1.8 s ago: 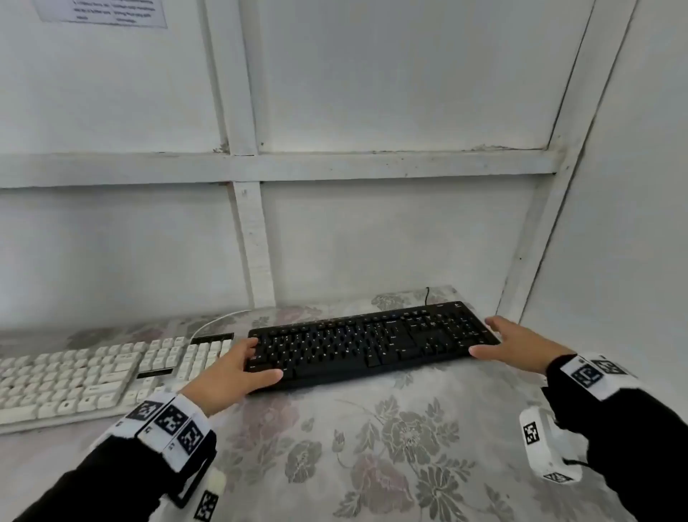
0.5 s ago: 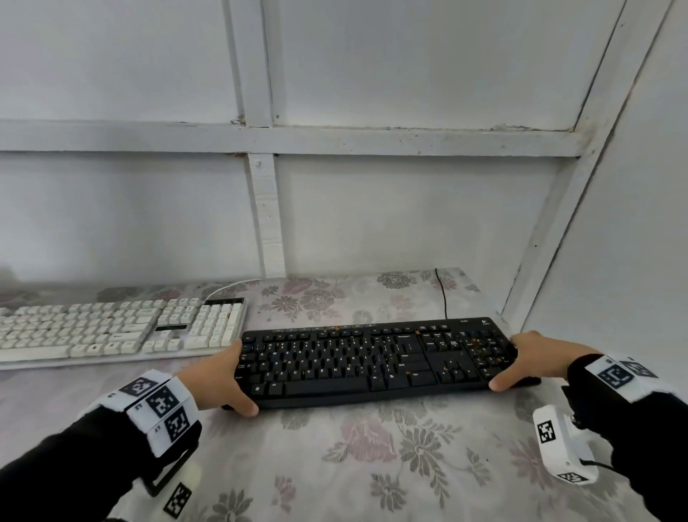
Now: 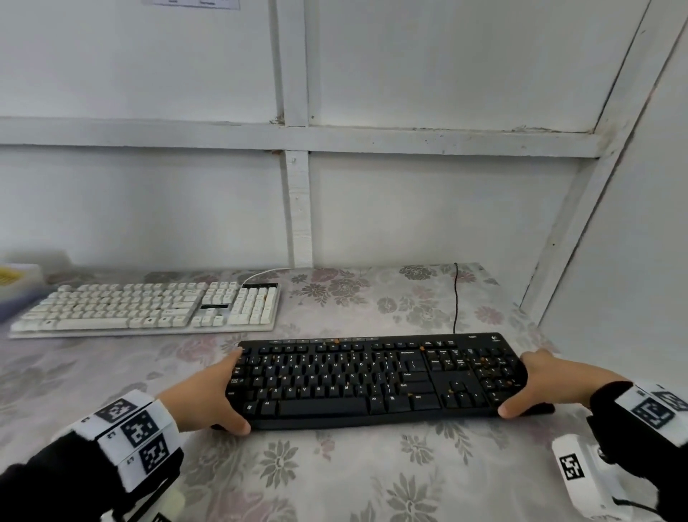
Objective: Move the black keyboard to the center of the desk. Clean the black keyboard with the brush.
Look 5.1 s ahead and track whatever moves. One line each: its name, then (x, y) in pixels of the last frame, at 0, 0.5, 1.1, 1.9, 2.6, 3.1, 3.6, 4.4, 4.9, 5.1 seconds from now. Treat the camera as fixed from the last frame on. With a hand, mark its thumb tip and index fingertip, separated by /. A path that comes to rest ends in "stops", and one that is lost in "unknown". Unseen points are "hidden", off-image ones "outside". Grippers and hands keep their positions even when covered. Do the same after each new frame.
black keyboard: (376, 379) (291, 382) (249, 375) stops
translucent plastic container: (15, 291) (15, 291) (15, 291) (15, 291) (15, 291) outside (6, 315) outside outside outside
green brush with yellow bristles: (7, 277) (7, 277) (7, 277) (7, 277) (7, 277) (7, 277) (7, 277) (7, 277) (7, 277) outside
left hand: (248, 426)/(239, 345) (133, 456)/(160, 361) (78, 441)/(119, 349) (65, 397)/(65, 338) outside outside outside outside outside outside
right hand: (501, 422)/(513, 381) (391, 427)/(425, 379) (348, 413)/(368, 384) (265, 361)/(307, 317) outside/(33, 294) outside outside outside outside outside

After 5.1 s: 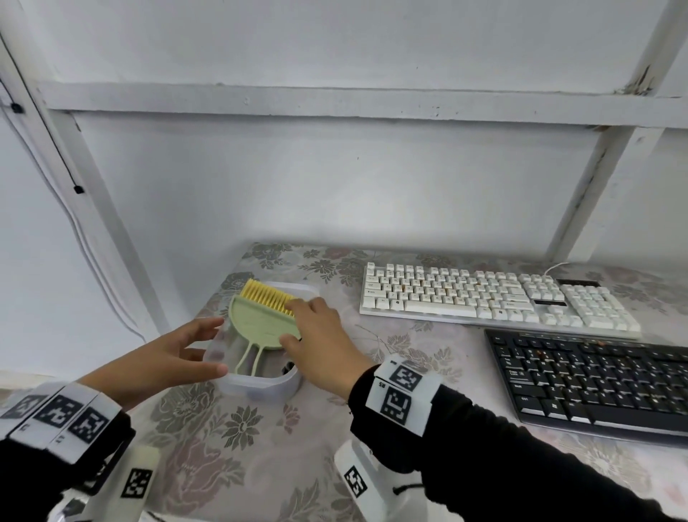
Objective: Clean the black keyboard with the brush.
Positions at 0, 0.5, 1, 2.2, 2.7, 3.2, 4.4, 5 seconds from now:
black keyboard: (636, 387) (636, 387) (636, 387) (655, 394) (668, 390) (649, 378) stops
translucent plastic container: (263, 344) (264, 334) (415, 326) stops
green brush with yellow bristles: (263, 315) (264, 313) (316, 248) outside outside outside outside outside
left hand: (223, 380)/(235, 316) (230, 380)/(237, 316) (281, 337)/(272, 261) (569, 445)/(500, 343) (594, 448)/(523, 364) (561, 432)/(494, 335) (555, 427)/(506, 324) (546, 427)/(499, 322)
right hand: (283, 334)/(283, 303) (257, 350)/(245, 341) (331, 259)/(321, 243) outside outside outside outside outside

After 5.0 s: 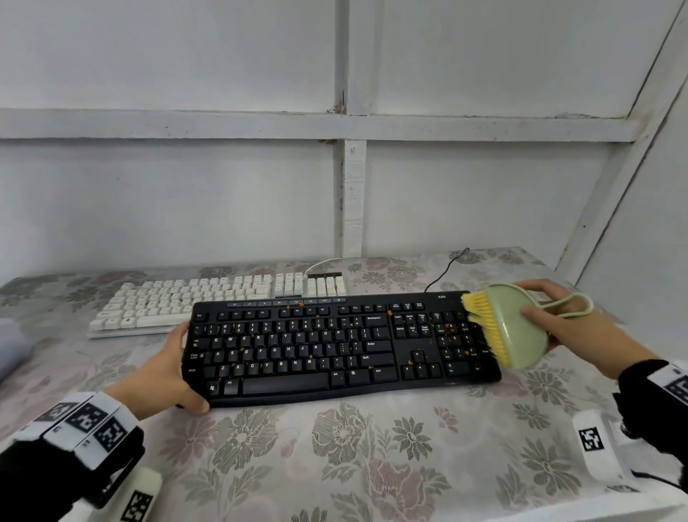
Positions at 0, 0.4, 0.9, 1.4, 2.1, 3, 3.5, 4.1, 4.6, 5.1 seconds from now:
green brush with yellow bristles: (510, 326) (506, 292) (529, 332) (512, 325) (498, 283) (490, 312) (488, 301) (480, 291) (497, 352) (484, 344)
right hand: (514, 303)/(508, 290) (526, 275)/(512, 257) (540, 304)/(522, 287) (523, 302)/(508, 283) (514, 263)/(502, 241) (496, 291)/(483, 272) (499, 281)/(487, 258) (491, 270)/(478, 247) (495, 322)/(479, 304) (490, 326)/(478, 308)

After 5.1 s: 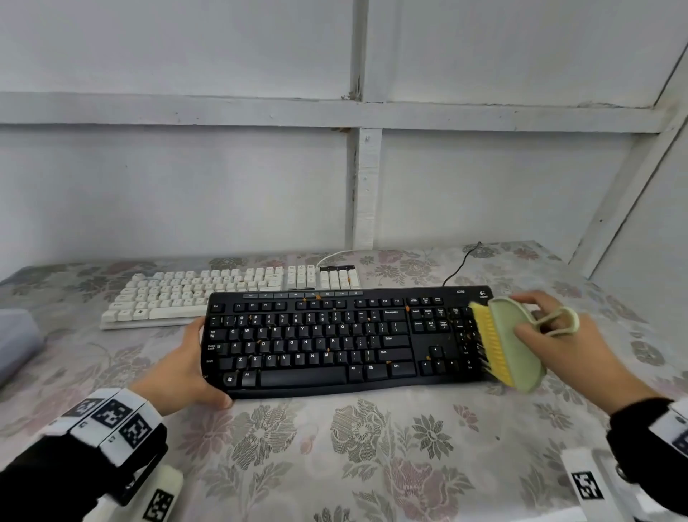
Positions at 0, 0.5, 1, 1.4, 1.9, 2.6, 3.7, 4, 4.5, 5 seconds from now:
green brush with yellow bristles: (509, 343) (501, 304) (505, 301) (492, 330) (492, 299) (494, 297) (479, 335) (488, 300) (486, 351) (473, 334)
right hand: (515, 325)/(503, 305) (510, 279)/(498, 260) (519, 274)/(503, 254) (496, 305)/(484, 289) (501, 271)/(487, 255) (505, 270)/(491, 254) (483, 311)/(471, 294) (501, 270)/(487, 251) (487, 321)/(472, 304) (475, 310)/(463, 292)

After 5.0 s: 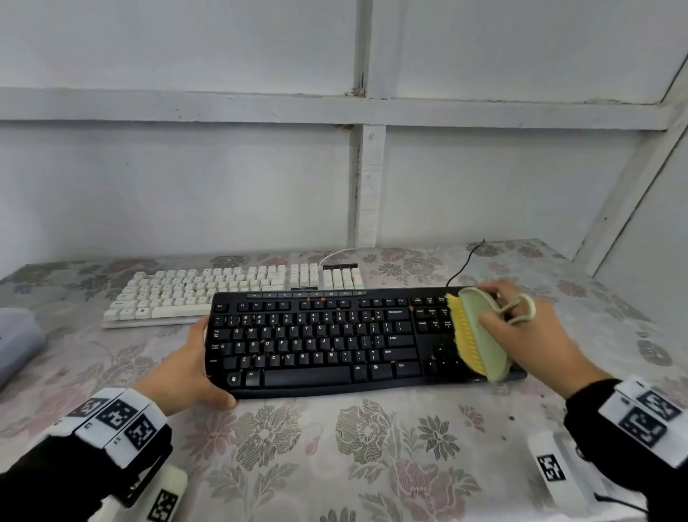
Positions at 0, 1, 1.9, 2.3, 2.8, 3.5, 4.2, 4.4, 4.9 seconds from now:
green brush with yellow bristles: (479, 334) (500, 293) (487, 341) (464, 314) (489, 316) (494, 356) (474, 374) (468, 313) (463, 368)
right hand: (482, 309)/(470, 291) (513, 267)/(503, 249) (490, 308)/(477, 295) (468, 286)/(455, 269) (497, 278)/(485, 265) (491, 314)/(477, 308) (473, 337)/(454, 322) (475, 277)/(462, 259) (460, 342)/(443, 325)

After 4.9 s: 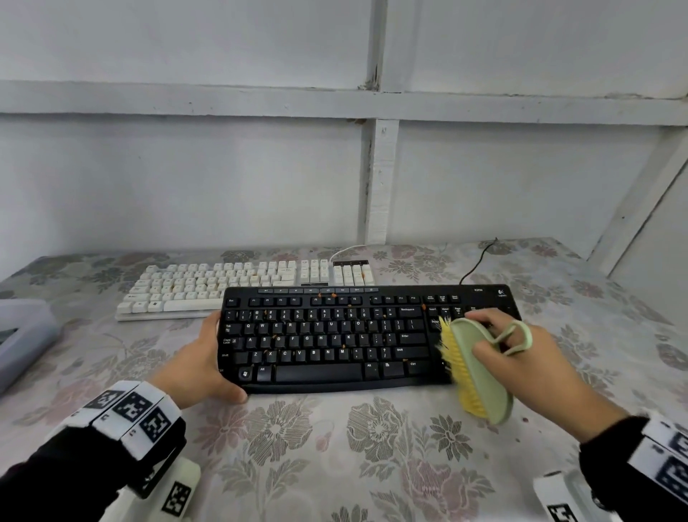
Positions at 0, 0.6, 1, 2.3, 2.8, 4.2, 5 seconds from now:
green brush with yellow bristles: (477, 368) (466, 343) (468, 311) (448, 340) (449, 312) (422, 315) (426, 355)
right hand: (475, 341)/(457, 324) (470, 320)/(457, 297) (477, 281)/(463, 259) (449, 312)/(437, 299) (458, 280)/(445, 262) (425, 282)/(416, 267) (430, 323)/(417, 313)

